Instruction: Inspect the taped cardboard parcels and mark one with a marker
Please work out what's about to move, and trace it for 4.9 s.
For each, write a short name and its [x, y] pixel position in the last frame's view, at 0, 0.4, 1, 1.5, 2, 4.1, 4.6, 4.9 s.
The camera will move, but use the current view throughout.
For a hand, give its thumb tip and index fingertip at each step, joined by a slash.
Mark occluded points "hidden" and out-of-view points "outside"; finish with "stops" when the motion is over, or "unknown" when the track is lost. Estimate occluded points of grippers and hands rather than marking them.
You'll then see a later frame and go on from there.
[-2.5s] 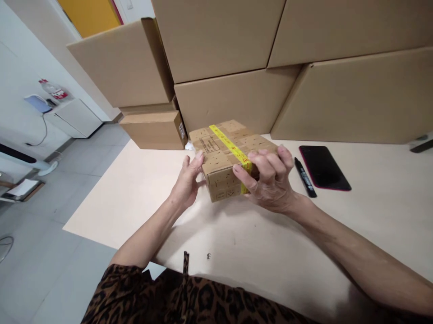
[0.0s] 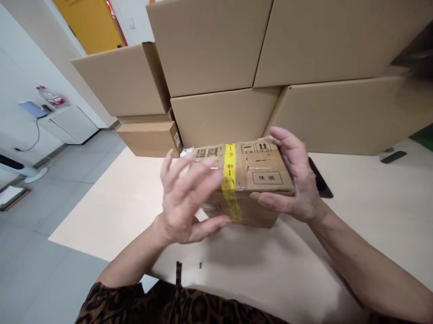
small SF cardboard parcel with yellow tape: [240, 180] [239, 179] [247, 179] [247, 181] [244, 175] [227, 167] [227, 165] [221, 166]
left hand: [231, 223]/[222, 178] [232, 205]/[241, 162] [248, 210]/[240, 146] [251, 213]/[252, 143] [233, 211]/[234, 132] [186, 167]/[190, 161] [205, 202]/[191, 158] [216, 197]/[187, 156]
right hand: [254, 198]/[266, 131] [247, 197]/[266, 129] [245, 206]/[266, 131] [267, 171]/[267, 148] [283, 134]/[272, 137] [253, 157]/[250, 166] stops

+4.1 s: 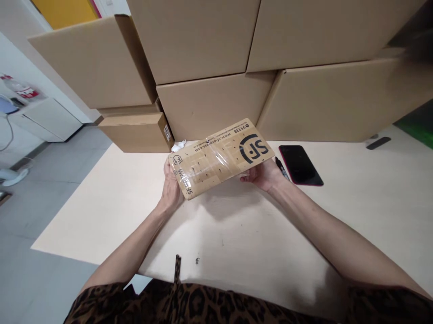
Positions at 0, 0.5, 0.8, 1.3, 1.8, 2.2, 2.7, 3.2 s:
black marker pen: [282, 169] [282, 169] [282, 169] [286, 175] [331, 145] [333, 135] [324, 137] [301, 182]
left hand: [176, 164]/[180, 157] [197, 200]/[181, 153] [209, 192]/[176, 152] stops
right hand: [245, 148]/[243, 158] [244, 150]/[242, 161] [245, 149]/[241, 158] [293, 175]/[275, 175] [307, 146]/[312, 149] [306, 131]/[321, 132] [281, 131]/[293, 151] [283, 179]/[279, 183]

